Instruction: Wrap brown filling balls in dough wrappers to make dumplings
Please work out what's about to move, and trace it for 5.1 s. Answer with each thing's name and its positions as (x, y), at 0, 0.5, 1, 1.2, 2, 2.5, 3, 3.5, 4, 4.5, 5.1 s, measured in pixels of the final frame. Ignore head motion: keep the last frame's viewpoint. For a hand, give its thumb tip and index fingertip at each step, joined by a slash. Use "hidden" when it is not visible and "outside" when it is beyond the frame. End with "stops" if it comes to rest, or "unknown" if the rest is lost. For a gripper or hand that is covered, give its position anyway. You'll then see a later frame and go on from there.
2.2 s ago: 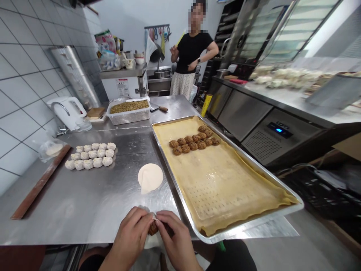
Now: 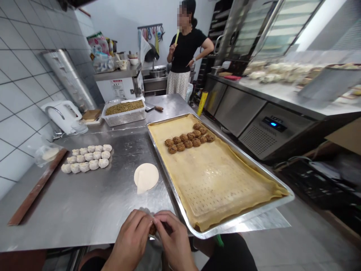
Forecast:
brown filling ball: (152, 229) (152, 228) (152, 227) hidden hidden hidden (153, 238) (153, 256) hidden hidden hidden
round white dough wrapper: (153, 234) (151, 234) (152, 229) (150, 234) (152, 227) (153, 229) (157, 242) outside outside outside outside
left hand: (149, 225)/(155, 221) (148, 226)/(155, 218) (147, 226)/(151, 227) (148, 227)/(155, 217) (147, 227)/(154, 223) (147, 227)/(152, 229) (149, 231)/(156, 233) (144, 255)/(156, 251) (141, 265)/(156, 252) (140, 267)/(149, 259) (139, 265)/(151, 255)
right hand: (158, 219)/(153, 224) (156, 224)/(149, 220) (157, 220)/(154, 225) (155, 226)/(149, 221) (156, 226)/(151, 221) (156, 222)/(153, 227) (160, 214)/(147, 222) (154, 226)/(149, 245) (153, 231)/(143, 248) (152, 231)/(143, 239) (153, 231)/(142, 241)

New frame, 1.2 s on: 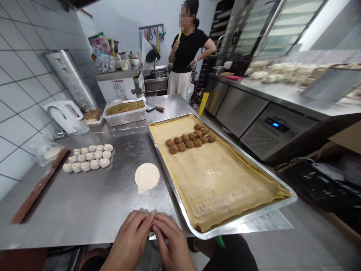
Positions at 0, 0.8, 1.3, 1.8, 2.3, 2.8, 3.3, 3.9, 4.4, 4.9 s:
brown filling ball: hidden hidden hidden (154, 237) (154, 255) hidden hidden hidden hidden hidden
round white dough wrapper: (152, 233) (153, 226) (153, 228) (158, 239) (157, 258) (156, 264) (155, 262) (155, 258) (156, 255) (150, 249)
left hand: (149, 226)/(156, 216) (148, 227)/(154, 223) (148, 226)/(153, 228) (150, 230)/(157, 233) (145, 253)/(157, 250) (142, 264)/(157, 251) (141, 265)/(150, 258) (140, 263)/(152, 254) (145, 267)/(154, 256) (145, 255)/(145, 228)
right hand: (156, 225)/(150, 220) (157, 225)/(152, 221) (157, 222)/(154, 226) (161, 214)/(148, 221) (155, 225)/(150, 244) (154, 230)/(144, 247) (153, 230)/(144, 238) (154, 231)/(143, 240) (153, 228)/(148, 241) (155, 220)/(144, 239)

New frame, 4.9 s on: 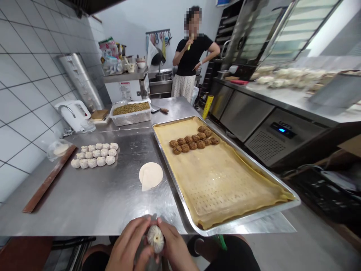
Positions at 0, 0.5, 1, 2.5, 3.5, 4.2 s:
round white dough wrapper: (156, 239) (119, 179) (88, 174) (71, 173) stops
round white dough wrapper: (151, 176) (151, 176) (151, 172) (146, 230) (148, 216) (152, 214)
left hand: (151, 246)/(151, 221) (121, 181)/(117, 175) (89, 172)/(83, 170) (134, 232)/(137, 220) (146, 236)/(151, 225) (190, 153)/(187, 145)
right hand: (160, 214)/(148, 232) (153, 192)/(157, 181) (146, 180)/(145, 175) (148, 221)/(144, 212) (166, 202)/(159, 192) (163, 206)/(158, 200)

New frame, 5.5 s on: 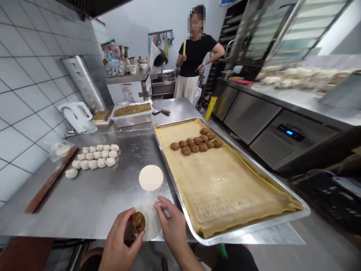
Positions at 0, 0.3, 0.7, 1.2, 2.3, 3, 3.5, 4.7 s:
brown filling ball: (138, 222) (143, 219) (144, 218) (143, 219) (146, 221) (145, 224) stops
round white dough wrapper: (149, 223) (149, 221) (147, 226) (146, 224) (148, 231) (145, 234) stops
left hand: (137, 228)/(133, 210) (143, 225)/(144, 210) (135, 220)/(138, 210) (141, 203)/(145, 203) (143, 214)/(148, 216) (143, 218)/(151, 213) (144, 218)/(151, 212) (144, 220)/(149, 219)
right hand: (158, 205)/(158, 198) (158, 206)/(158, 195) (150, 202)/(147, 204) (150, 201)/(147, 205) (151, 211)/(148, 214) (149, 218)/(143, 216) (151, 217)/(144, 217) (150, 224)/(146, 215)

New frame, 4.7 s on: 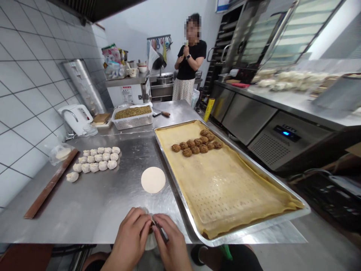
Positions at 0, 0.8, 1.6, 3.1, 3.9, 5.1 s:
brown filling ball: (151, 227) hidden hidden hidden hidden (158, 257)
round white dough wrapper: (151, 239) (151, 236) (150, 230) (152, 226) (152, 227) (161, 257)
left hand: (149, 222)/(154, 221) (148, 224)/(153, 218) (147, 224)/(153, 218) (148, 222)/(154, 219) (148, 224)/(155, 216) (149, 255)/(159, 258)
right hand: (155, 226)/(150, 218) (154, 223)/(147, 217) (153, 221)/(147, 218) (155, 217)/(150, 223) (156, 220)/(150, 222) (158, 230)/(152, 241)

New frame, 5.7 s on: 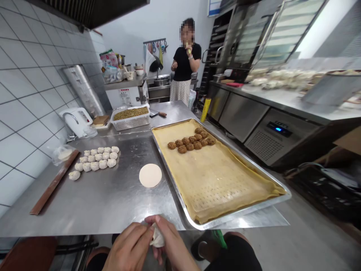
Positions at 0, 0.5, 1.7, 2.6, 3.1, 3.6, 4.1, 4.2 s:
round white dough wrapper: (157, 237) (158, 239) (155, 233) (87, 183) (78, 174) stops
round white dough wrapper: (150, 175) (150, 175) (150, 175) (150, 175) (146, 179) (141, 208) (140, 213) (140, 214)
left hand: (146, 239)/(157, 231) (144, 239)/(154, 236) (146, 243)/(155, 234) (92, 182)/(88, 179) (83, 173)/(71, 170) (113, 200)/(115, 199) (144, 225)/(143, 222) (142, 225)/(143, 224)
right hand: (155, 214)/(147, 223) (153, 216)/(147, 226) (154, 209)/(151, 238) (148, 181)/(155, 172) (146, 173)/(151, 166) (144, 201)/(148, 208) (146, 221)/(144, 210) (146, 221)/(144, 210)

